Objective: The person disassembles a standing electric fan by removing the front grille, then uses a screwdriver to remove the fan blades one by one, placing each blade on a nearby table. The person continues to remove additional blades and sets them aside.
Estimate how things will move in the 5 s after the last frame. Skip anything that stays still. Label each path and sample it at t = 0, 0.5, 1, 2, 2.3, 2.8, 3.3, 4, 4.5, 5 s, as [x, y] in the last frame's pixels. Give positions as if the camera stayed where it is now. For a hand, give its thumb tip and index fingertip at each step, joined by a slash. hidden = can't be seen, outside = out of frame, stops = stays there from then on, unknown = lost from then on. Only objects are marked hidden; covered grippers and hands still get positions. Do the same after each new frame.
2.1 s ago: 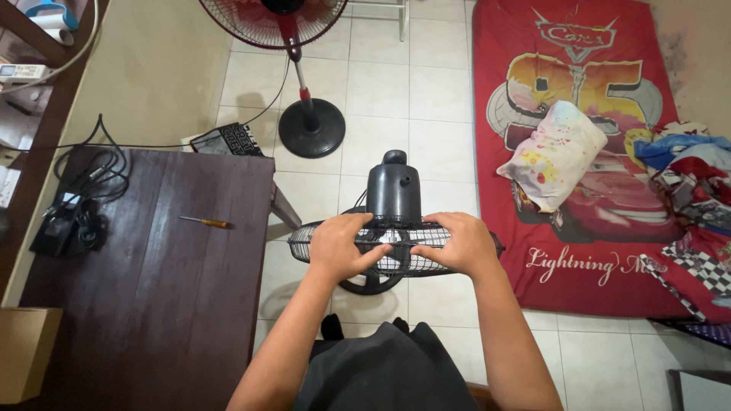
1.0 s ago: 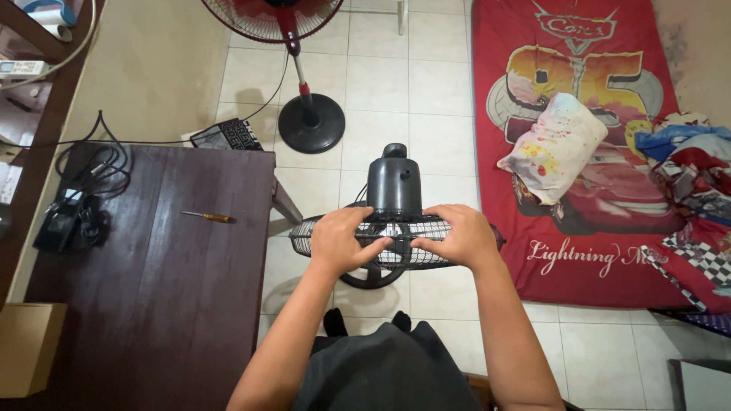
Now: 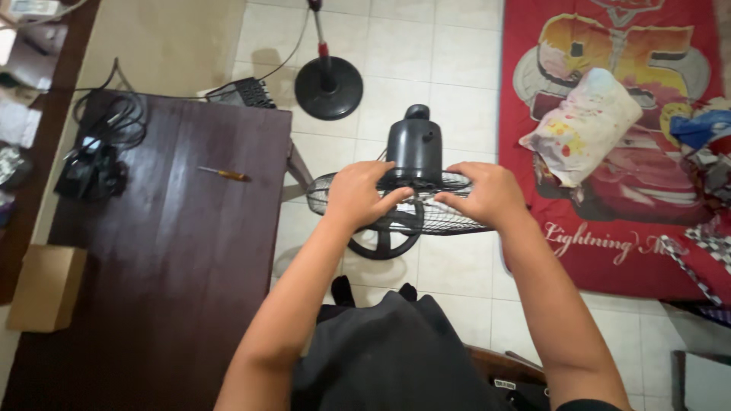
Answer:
black wire front fan grille: [409, 221] [379, 241] [380, 241] [383, 234] [388, 229] [371, 223] [410, 223] [410, 223] [410, 222] [417, 216]
black standing fan: [412, 166] [381, 179] [374, 183] [377, 177] [376, 174] [392, 168] [423, 171] [422, 170] [424, 169] [453, 153]
left hand: [410, 192]/[390, 166] [356, 201]/[354, 182] [266, 203]/[275, 200] [270, 185]/[275, 192] [281, 187]/[277, 184] [429, 251]/[426, 198] [491, 254]/[497, 186] [488, 239]/[486, 193] [487, 239]/[485, 193] [499, 222]/[480, 170]
right hand: [435, 198]/[450, 170] [383, 211]/[376, 187] [299, 232]/[301, 191] [307, 231]/[306, 183] [319, 235]/[312, 184] [470, 215]/[472, 192] [523, 220]/[518, 213] [521, 212]/[505, 202] [534, 205]/[508, 199] [545, 207]/[521, 200]

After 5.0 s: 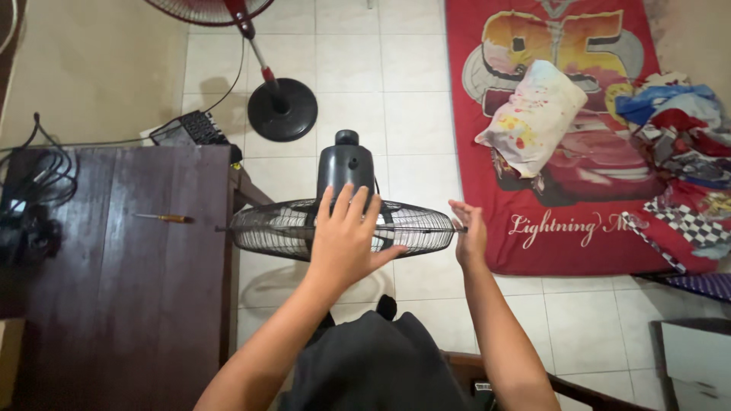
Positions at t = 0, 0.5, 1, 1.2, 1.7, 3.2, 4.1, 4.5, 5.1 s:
black wire front fan grille: [343, 243] [350, 241] [352, 238] [354, 236] [353, 235] [357, 227] [350, 229] [340, 239] [327, 302]
black standing fan: [345, 185] [364, 158] [374, 149] [376, 147] [380, 143] [393, 130] [338, 162] [313, 181] [296, 228]
left hand: [403, 248]/[375, 197] [417, 219]/[381, 192] [426, 211]/[390, 185] [428, 212]/[393, 184] [430, 212]/[397, 185] [424, 204]/[394, 174] [215, 206]/[229, 196] [222, 217]/[239, 208] [194, 268]/[216, 268]
right hand: [480, 208]/[458, 204] [434, 223]/[428, 220] [436, 229]/[430, 228] [434, 226]/[430, 228] [434, 220]/[428, 224] [433, 223]/[426, 232] [440, 212]/[432, 215] [437, 228]/[423, 233] [426, 268]/[404, 271]

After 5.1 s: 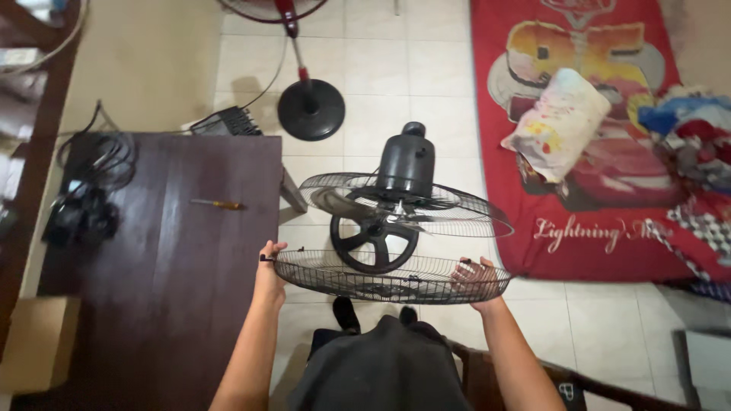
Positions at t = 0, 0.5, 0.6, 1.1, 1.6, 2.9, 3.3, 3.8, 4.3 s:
black wire front fan grille: [391, 282] [347, 336] [344, 346] [293, 390] outside [237, 335] [218, 330] [229, 364] [233, 369]
left hand: [268, 244]/[285, 246] [214, 375]/[217, 352] [215, 405]/[223, 383] outside outside outside outside outside outside
right hand: [483, 254]/[461, 257] [422, 249]/[413, 249] [404, 243]/[396, 245] [338, 254]/[321, 250] [320, 323]/[292, 321] [255, 186]/[259, 185] [258, 185]/[266, 199] [243, 204]/[248, 206] [236, 218]/[242, 216]

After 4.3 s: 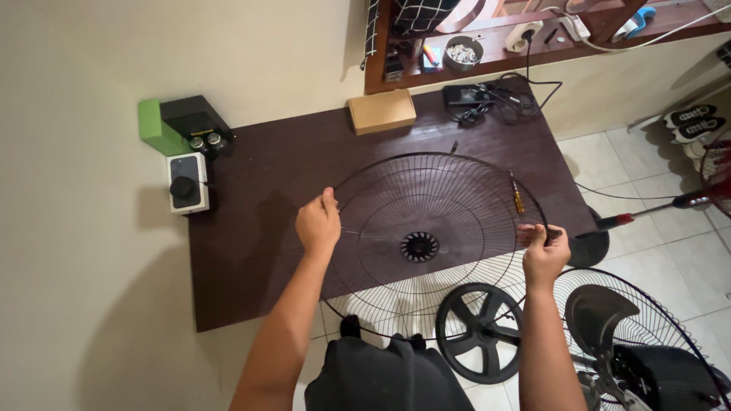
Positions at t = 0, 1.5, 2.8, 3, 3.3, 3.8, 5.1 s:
black wire front fan grille: [420, 245] [413, 253] [409, 263] [406, 263] [397, 245] [337, 211] [294, 193]
left hand: [329, 189]/[335, 203] [307, 189]/[318, 200] [309, 197]/[314, 209] [305, 199]/[311, 211] [287, 227]/[298, 230] [262, 270]/[264, 264] [241, 253]/[236, 257]
right hand: [539, 223]/[538, 227] [525, 216]/[522, 222] [505, 217]/[499, 228] [503, 218]/[496, 227] [493, 201]/[488, 210] [426, 181]/[416, 192] [378, 199]/[379, 178]

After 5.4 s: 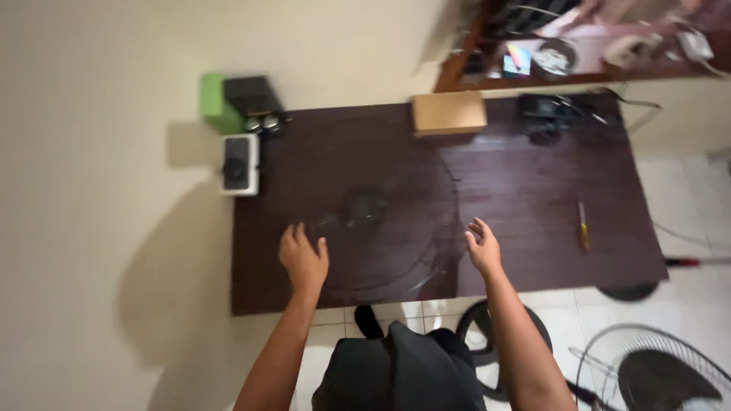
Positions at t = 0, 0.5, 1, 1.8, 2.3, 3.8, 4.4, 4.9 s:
black wire front fan grille: [364, 208] [364, 208] [364, 208] [364, 208] [338, 207] [401, 216] hidden hidden
black standing fan: [651, 382] [651, 382] [651, 382] [651, 382] [651, 382] [651, 382] [651, 382] outside
metal fan blade assembly: [662, 382] [662, 382] [662, 382] [662, 382] [662, 382] [662, 382] [662, 382] outside
amber-handled screwdriver: [583, 228] [583, 228] [558, 222] [471, 217] [437, 221] outside outside outside
left hand: [320, 240]/[299, 225] [485, 264]/[488, 251] [489, 253]/[490, 242] [312, 230]/[298, 214] [274, 255]/[272, 255] [527, 358]/[536, 354] [580, 343]/[583, 331] [593, 347]/[602, 330]
right hand: [465, 231]/[474, 214] [552, 258]/[542, 264] [544, 242]/[556, 239] [447, 205]/[445, 214] [428, 222]/[429, 213] outside outside outside

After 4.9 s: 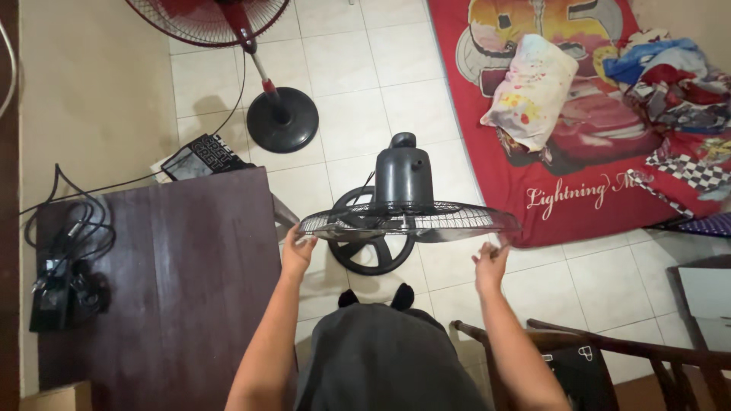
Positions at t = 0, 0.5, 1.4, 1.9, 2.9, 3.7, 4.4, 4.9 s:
black standing fan: [404, 190] [403, 177] [396, 168] [390, 169] stops
metal fan blade assembly: [405, 232] [406, 221] [404, 208] [398, 205] [396, 206] stops
amber-handled screwdriver: [493, 251] [499, 222] [495, 197] [481, 223] [413, 246] [408, 245] [405, 248] [405, 242]
left hand: [317, 233]/[301, 219] [312, 217]/[317, 210] [311, 211]/[317, 207] [337, 240]/[338, 233] [383, 221]/[388, 211] [372, 221]/[375, 219] [374, 229]/[377, 222] [375, 227]/[378, 225]
right hand: [487, 241]/[496, 233] [494, 204]/[493, 198] [487, 183]/[486, 175] [476, 211]/[480, 205] [414, 263]/[414, 243] [408, 259]/[404, 239] [411, 247]/[397, 252] [404, 245]/[404, 254]

